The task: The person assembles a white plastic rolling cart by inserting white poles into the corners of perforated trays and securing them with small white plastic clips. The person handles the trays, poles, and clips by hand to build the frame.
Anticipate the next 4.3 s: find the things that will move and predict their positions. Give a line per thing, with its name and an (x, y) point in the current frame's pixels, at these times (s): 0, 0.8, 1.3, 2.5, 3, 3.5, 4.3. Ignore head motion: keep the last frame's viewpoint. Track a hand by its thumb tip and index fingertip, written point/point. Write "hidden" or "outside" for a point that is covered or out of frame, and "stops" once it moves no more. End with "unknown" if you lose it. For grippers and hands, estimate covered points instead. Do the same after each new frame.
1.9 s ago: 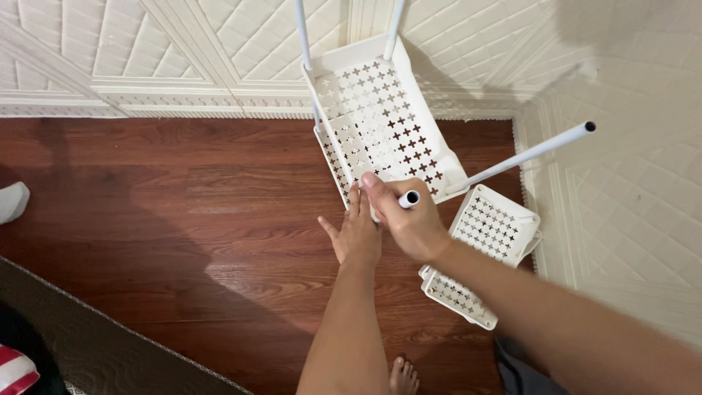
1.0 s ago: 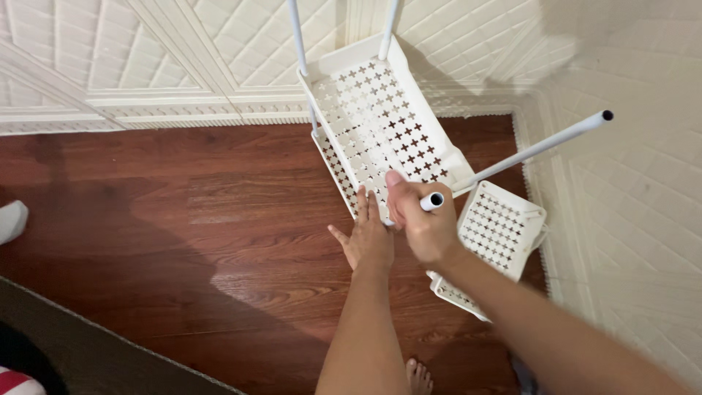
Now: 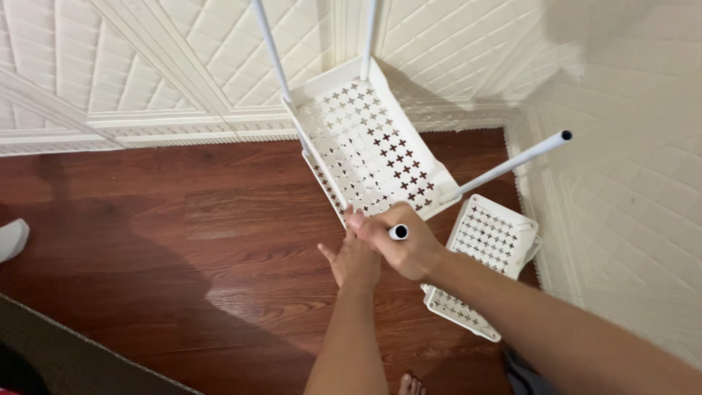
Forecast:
white plastic rolling cart: (365, 146) (369, 140) (366, 135) (369, 166) stops
white pole: (384, 233) (414, 230) (415, 229) (567, 290) (520, 275) (469, 278) hidden
left hand: (366, 247)/(361, 211) (381, 237)/(364, 205) (387, 236)/(365, 204) (513, 273)/(502, 254) (499, 263)/(492, 258) (460, 285)/(457, 277) (470, 237)/(467, 226)
right hand: (363, 220)/(390, 257) (375, 195)/(388, 243) (382, 182)/(395, 232) (520, 205)/(528, 216) (508, 275)/(496, 270) (463, 287)/(462, 285) (475, 234)/(478, 219)

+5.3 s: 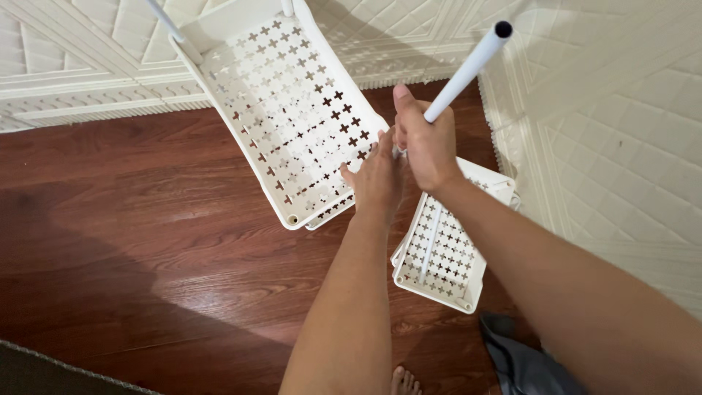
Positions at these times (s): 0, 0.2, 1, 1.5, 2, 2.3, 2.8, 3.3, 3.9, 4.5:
white pole: (448, 97) (447, 101) (448, 94) (449, 90) (445, 87) (446, 95) (448, 91) (448, 84) (456, 74) (454, 74)
left hand: (401, 160)/(396, 130) (400, 160)/(392, 132) (397, 157)/(394, 128) (400, 158)/(396, 128) (397, 158)/(394, 128) (397, 160)/(396, 131) (399, 163)/(396, 133) (402, 164)/(401, 135) (388, 172)/(399, 133) (398, 161)/(397, 134)
right hand: (402, 86)/(408, 132) (406, 85)/(411, 129) (413, 69)/(418, 118) (434, 99)/(430, 93) (421, 92)/(431, 94) (441, 44)/(441, 115) (450, 39)/(441, 103) (417, 59)/(451, 115) outside/(457, 70) outside/(449, 80)

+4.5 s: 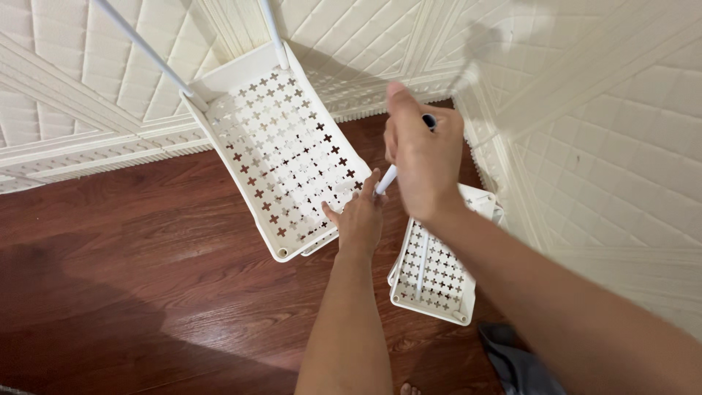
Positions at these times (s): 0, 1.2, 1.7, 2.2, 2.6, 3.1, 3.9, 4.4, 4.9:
white plastic rolling cart: (279, 151) (281, 154) (278, 150) (283, 150) (279, 150) (279, 174) (265, 179) (243, 160) (231, 138)
white pole: (404, 157) (379, 174) (379, 158) (400, 151) (402, 159) (404, 196) (257, 296) (121, 235) (61, 186)
white pole: (273, 31) (273, 31) (273, 31) (273, 31) (273, 31) (273, 31) (273, 31) (342, 70) (333, 69)
left hand: (380, 198)/(377, 173) (375, 202)/(377, 184) (372, 202)/(377, 189) (385, 209)/(378, 168) (397, 197)/(385, 161) (394, 217)/(399, 209) (297, 287)/(308, 287) (196, 239)/(207, 243) (246, 160)/(216, 156)
right hand: (393, 88)/(405, 151) (363, 187)/(368, 181) (363, 152)/(381, 188) (393, 140)/(384, 170) (393, 213)/(395, 190) (394, 213)/(381, 191) (346, 115)/(368, 59) (333, 118)/(337, 73) (333, 89)/(348, 34)

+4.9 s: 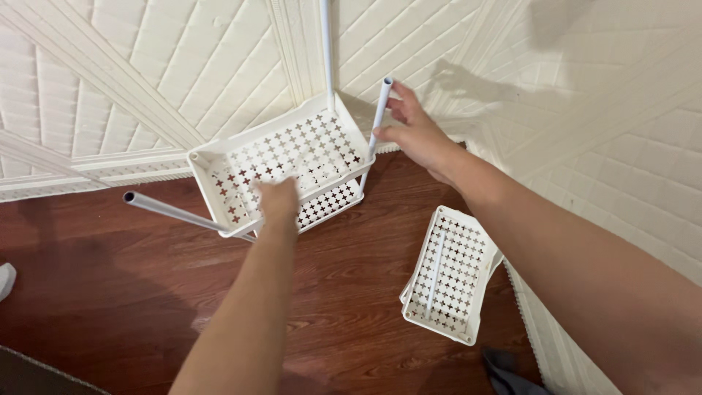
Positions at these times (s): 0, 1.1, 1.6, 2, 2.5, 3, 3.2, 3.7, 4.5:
white plastic rolling cart: (283, 165) (266, 165) (270, 175) (280, 166) (276, 159) (293, 164) (309, 172) (365, 215) (365, 215)
white pole: (380, 115) (358, 160) (369, 166) (379, 169) (393, 163) (439, 233) (445, 266) (441, 248) hidden
left hand: (291, 184)/(265, 177) (357, 199)/(348, 192) (364, 206)/(364, 200) (372, 206)/(375, 201) (375, 191)/(364, 172) (376, 208)/(370, 190) (378, 222)/(377, 203) (447, 282)/(445, 265) (442, 271)/(439, 248)
right hand: (378, 130)/(393, 83) (342, 184)/(341, 181) (345, 163)/(355, 194) (361, 159)/(371, 190) (388, 123)/(394, 141) (443, 238)/(442, 236) (448, 274)/(453, 262) (443, 274)/(444, 271) (440, 272)/(441, 268)

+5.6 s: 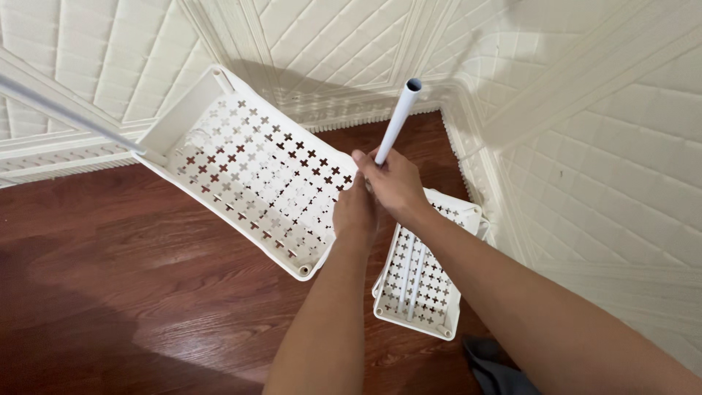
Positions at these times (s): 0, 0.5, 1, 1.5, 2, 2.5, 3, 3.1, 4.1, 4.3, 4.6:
white plastic rolling cart: (258, 173) (259, 178) (255, 179) (260, 179) (260, 185) (258, 182) (239, 184) (241, 180) (283, 218) stops
white pole: (393, 129) (402, 141) (388, 140) (395, 137) (389, 143) (385, 144) (410, 42) (441, 76) (454, 249) (434, 265) (418, 271)
left hand: (372, 189)/(363, 174) (373, 199)/(371, 179) (375, 201)/(374, 169) (375, 202)/(375, 170) (376, 204)/(375, 171) (372, 207)/(374, 174) (359, 205)/(363, 175) (358, 189)/(356, 165) (451, 256)/(445, 252) (433, 269)/(426, 265) (414, 278)/(411, 271)
right hand: (359, 155)/(366, 169) (360, 150)/(369, 180) (389, 100)/(391, 149) (394, 85)/(395, 133) (388, 93)/(403, 141) (385, 96)/(395, 148) outside outside/(463, 41) (456, 267)/(449, 258) (434, 279)/(430, 270) (418, 286)/(419, 276)

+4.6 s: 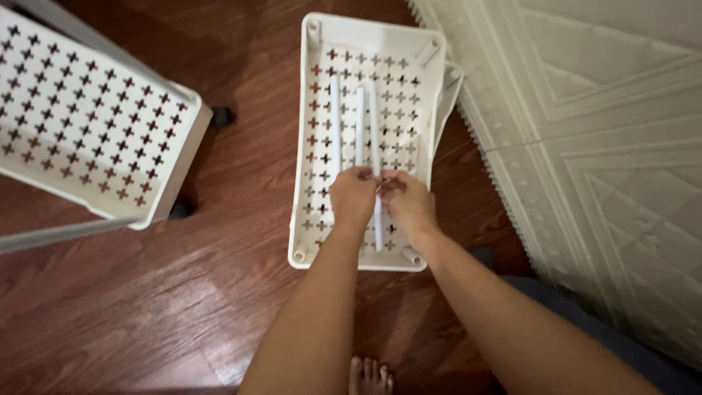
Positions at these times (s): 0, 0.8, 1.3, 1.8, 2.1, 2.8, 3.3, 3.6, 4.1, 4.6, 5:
white plastic rolling cart: (88, 121) (88, 121) outside hidden hidden hidden hidden hidden hidden hidden hidden
white pole: (376, 165) outside outside outside hidden hidden hidden hidden hidden hidden hidden
left hand: (376, 180)/(370, 172) outside unknown
right hand: (383, 192)/(383, 176) outside unknown

